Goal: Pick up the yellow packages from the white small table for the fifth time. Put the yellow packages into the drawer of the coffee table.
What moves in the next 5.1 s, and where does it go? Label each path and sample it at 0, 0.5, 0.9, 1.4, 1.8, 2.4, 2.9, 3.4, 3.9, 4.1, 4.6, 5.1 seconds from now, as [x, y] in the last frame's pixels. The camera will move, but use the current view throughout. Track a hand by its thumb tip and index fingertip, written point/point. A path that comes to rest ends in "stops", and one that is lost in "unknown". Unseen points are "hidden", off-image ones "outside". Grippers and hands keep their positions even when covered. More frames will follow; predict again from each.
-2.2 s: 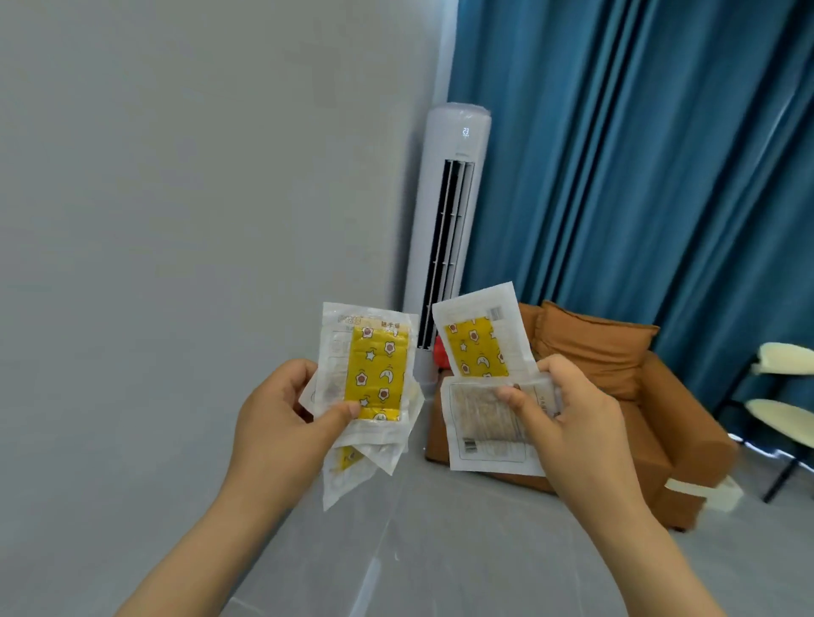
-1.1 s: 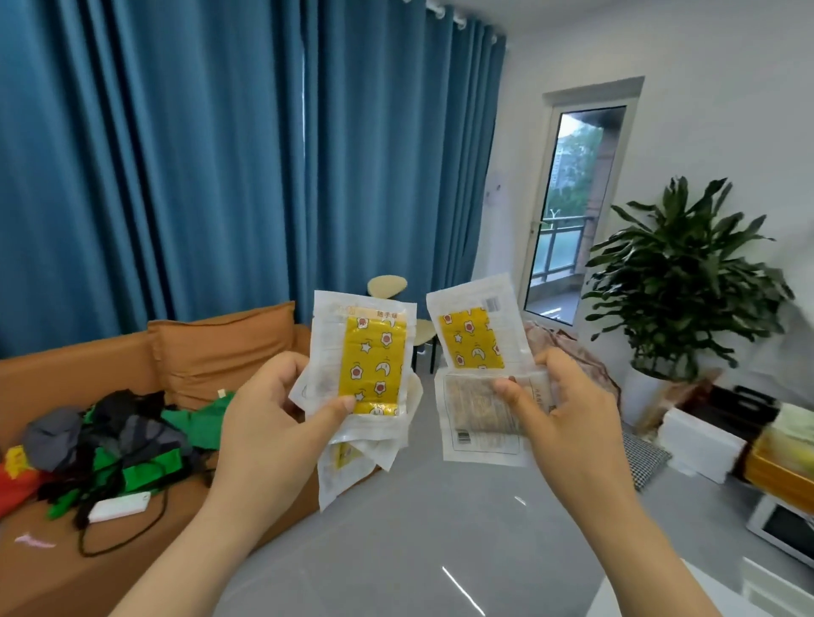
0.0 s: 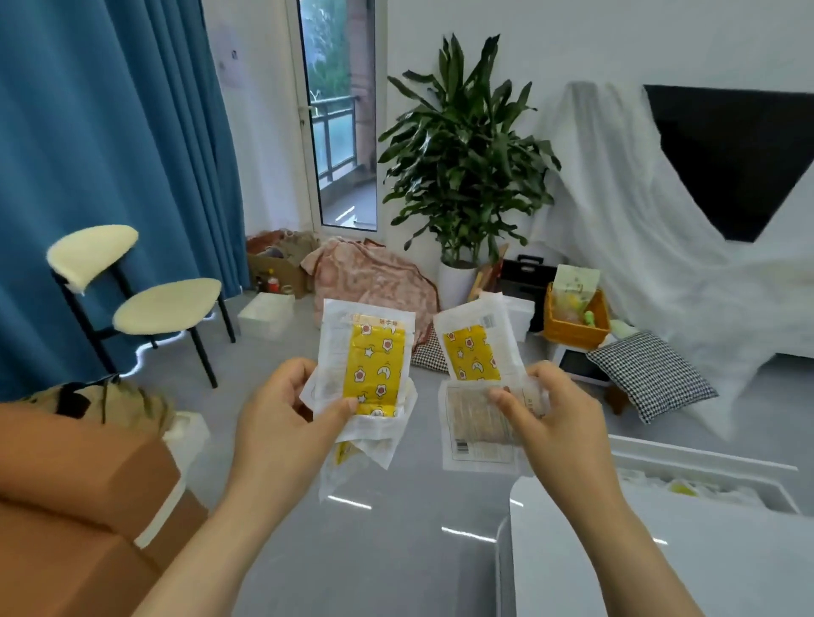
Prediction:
bunch of yellow packets: [365, 382] [455, 331] [498, 305] [523, 276] [566, 281] [629, 292] [669, 296] [718, 343] [736, 406] [730, 429] [721, 467] [726, 465]
pair of yellow packets: [483, 384] [528, 398] [553, 406] [557, 404] [581, 412] [619, 423] [609, 416] [618, 443] [615, 449] [613, 453] [603, 469] [638, 500]
left hand: [356, 400]/[344, 389] [442, 342]/[437, 335] [488, 314]/[487, 307] [512, 285]/[513, 274] [555, 286]/[558, 278] [622, 294]/[627, 289] [662, 297]/[667, 294] [714, 344]/[723, 343] [737, 402]/[746, 415] [733, 424]/[739, 437] [722, 459]/[730, 469] [730, 451]/[734, 462]
right hand: [489, 387]/[509, 393] [530, 356]/[545, 367] [555, 347]/[566, 353] [557, 326]/[569, 334] [594, 331]/[601, 344] [648, 345]/[651, 351] [655, 339]/[652, 344] [682, 377]/[677, 379] [690, 401]/[686, 396] [685, 412]/[684, 408] [677, 440]/[670, 443] [703, 469]/[701, 476]

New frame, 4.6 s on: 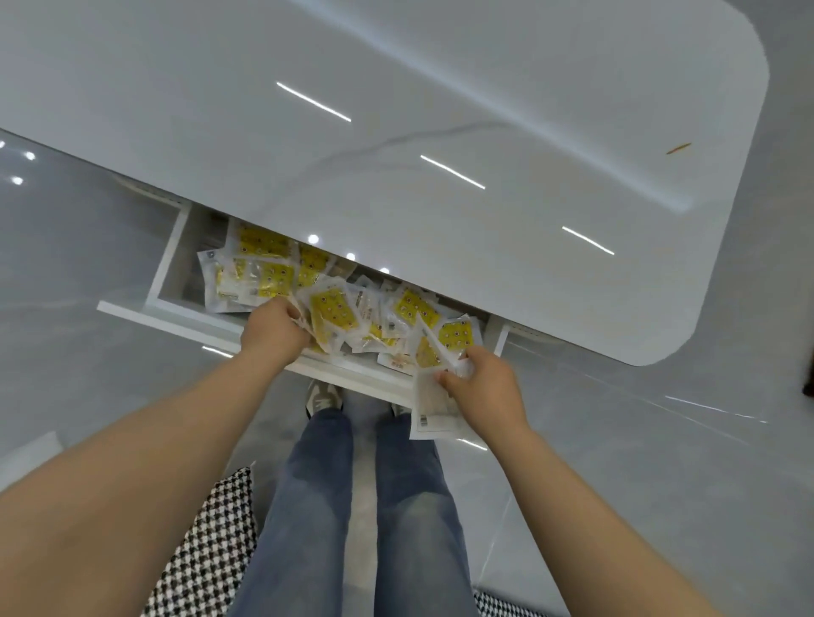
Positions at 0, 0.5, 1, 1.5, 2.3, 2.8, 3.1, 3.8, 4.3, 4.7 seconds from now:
pair of yellow packets: [439, 379] [379, 336] [386, 328] [386, 328] hidden hidden hidden hidden hidden hidden
left hand: [306, 333]/[297, 315] [267, 348]/[269, 328] [267, 348]/[272, 324] [490, 433]/[506, 343] unknown
right hand: [438, 366]/[452, 364] [370, 318]/[382, 308] [396, 346]/[401, 318] [719, 464]/[718, 372] unknown

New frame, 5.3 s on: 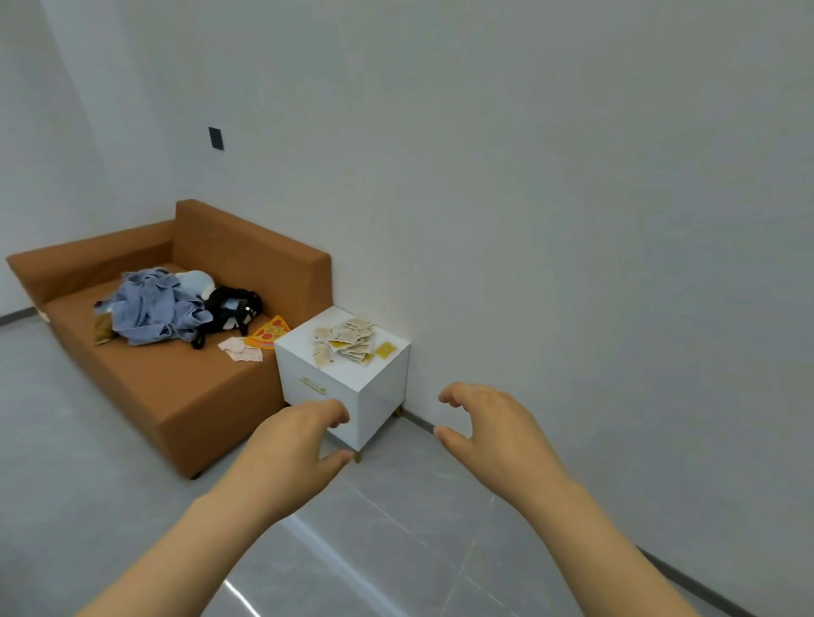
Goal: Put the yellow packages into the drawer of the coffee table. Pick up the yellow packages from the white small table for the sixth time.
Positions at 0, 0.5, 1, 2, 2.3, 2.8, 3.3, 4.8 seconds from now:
bunch of white-backed yellow packets: hidden hidden [323, 337] [323, 337] [323, 337] [324, 336] [324, 339] [343, 247]
fanned bunch of white-backed yellow packets: hidden hidden [347, 336] [347, 336] [347, 336] [346, 336] [346, 339] [366, 253]
left hand: [359, 445]/[357, 410] [311, 324]/[311, 311] [310, 290]/[309, 284] [314, 280]/[314, 280] [316, 299]/[314, 299] [323, 328]/[317, 325] [330, 328]/[324, 325] [342, 235]/[343, 233]
right hand: [436, 419]/[435, 388] [368, 320]/[370, 307] [360, 291]/[363, 285] [350, 287]/[356, 289] [348, 304]/[357, 310] [343, 327]/[359, 339] [346, 334]/[352, 338] [367, 251]/[368, 255]

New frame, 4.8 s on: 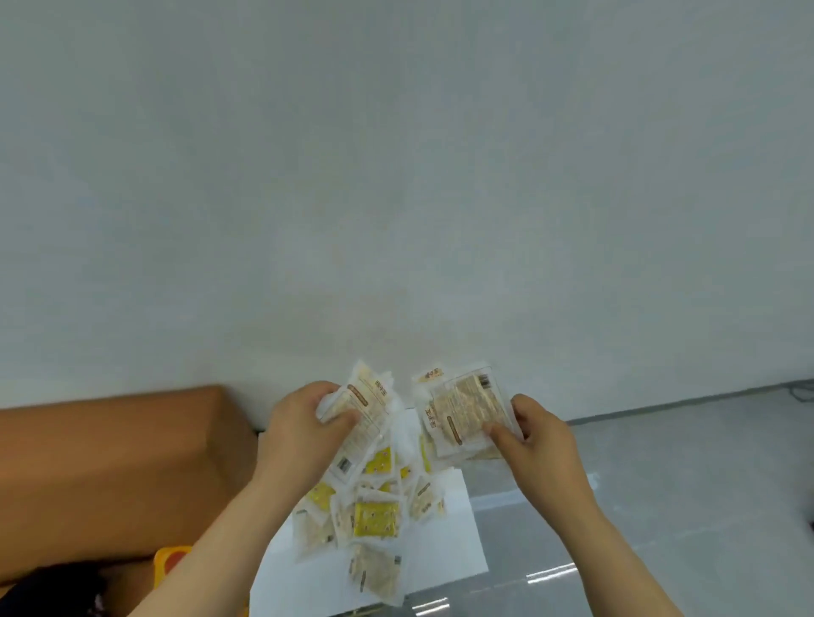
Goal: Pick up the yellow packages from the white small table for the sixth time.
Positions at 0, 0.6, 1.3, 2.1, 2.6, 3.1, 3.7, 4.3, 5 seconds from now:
bunch of white-backed yellow packets: [359, 417] [396, 413] [314, 521] [323, 513] [330, 516] [492, 475] outside outside hidden
fanned bunch of white-backed yellow packets: [463, 413] [499, 440] [387, 498] [387, 511] [407, 498] [592, 476] outside hidden hidden
left hand: [355, 407]/[356, 401] [398, 403]/[395, 396] [308, 504]/[307, 504] [320, 497]/[319, 492] [331, 495]/[326, 484] [498, 459]/[502, 456] outside unknown
right hand: [490, 425]/[511, 437] [531, 449]/[531, 442] [406, 494]/[406, 490] [387, 511]/[400, 497] [416, 498]/[427, 490] [609, 484]/[626, 473] outside unknown

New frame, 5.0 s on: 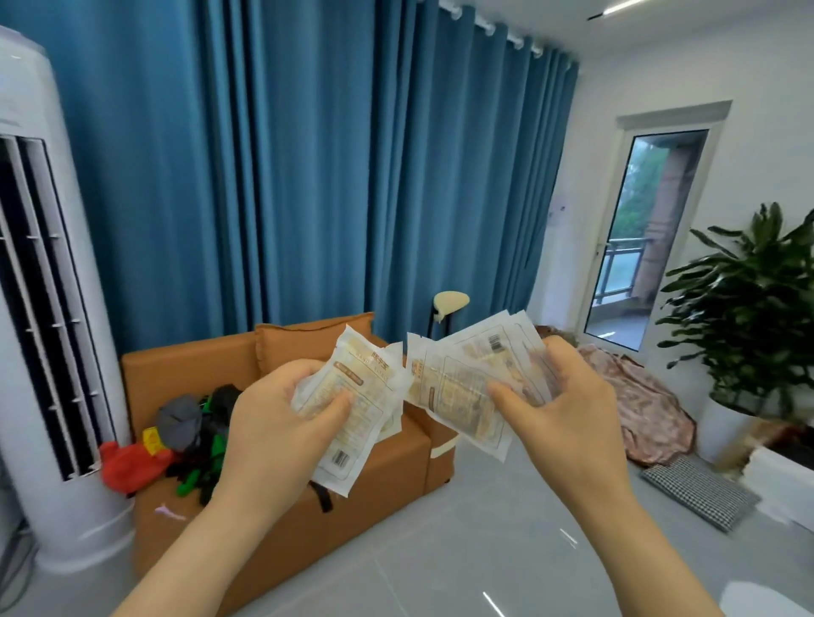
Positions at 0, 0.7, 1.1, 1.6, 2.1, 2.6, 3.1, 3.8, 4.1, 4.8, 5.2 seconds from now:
bunch of white-backed yellow packets: [355, 405] [493, 318] [575, 324] [662, 345] [698, 361] [762, 388] outside outside outside outside outside
fanned bunch of white-backed yellow packets: [478, 379] [573, 325] [649, 335] [736, 359] [758, 379] outside outside outside outside outside outside
left hand: [349, 393]/[355, 378] [495, 292]/[500, 282] [573, 297]/[574, 289] [664, 314]/[667, 308] [693, 325]/[697, 319] [760, 347]/[765, 345] outside outside outside outside outside
right hand: [491, 386]/[505, 358] [573, 309]/[583, 300] [640, 314]/[650, 311] [727, 334]/[739, 333] [746, 347]/[755, 347] [806, 373]/outside outside outside outside outside outside

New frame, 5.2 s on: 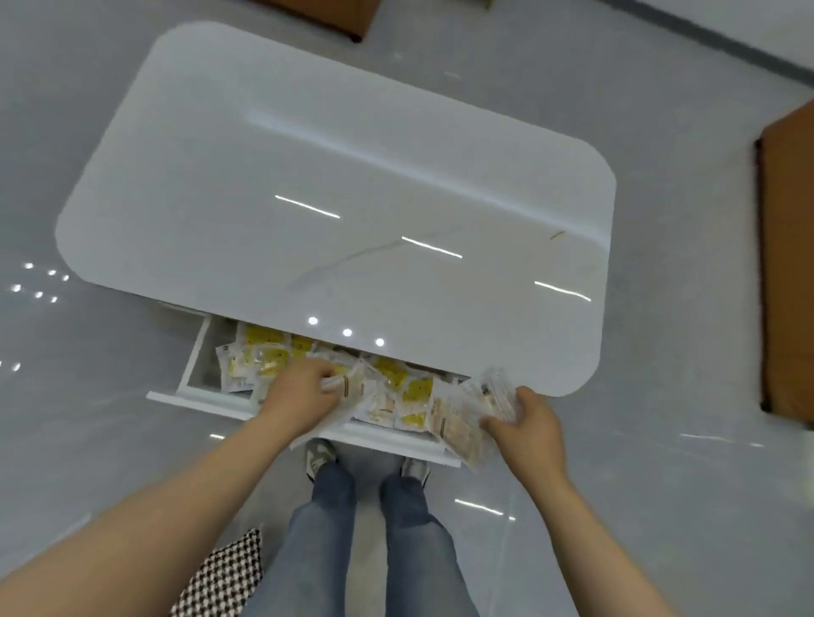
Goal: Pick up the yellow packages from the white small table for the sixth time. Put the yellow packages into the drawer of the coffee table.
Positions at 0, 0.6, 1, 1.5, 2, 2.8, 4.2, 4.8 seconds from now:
bunch of white-backed yellow packets: [338, 397] [356, 388] [354, 399] [354, 399] [354, 399] hidden hidden hidden
fanned bunch of white-backed yellow packets: [471, 413] [442, 420] [405, 406] [404, 402] [404, 402] hidden hidden hidden
left hand: [327, 388]/[325, 397] [353, 391]/[352, 375] [323, 400]/[324, 382] [326, 404]/[327, 386] [425, 391]/[427, 362] outside outside outside
right hand: [485, 421]/[499, 411] [447, 417]/[458, 407] [410, 398]/[416, 388] [419, 408]/[415, 392] [525, 432]/[520, 397] outside outside outside

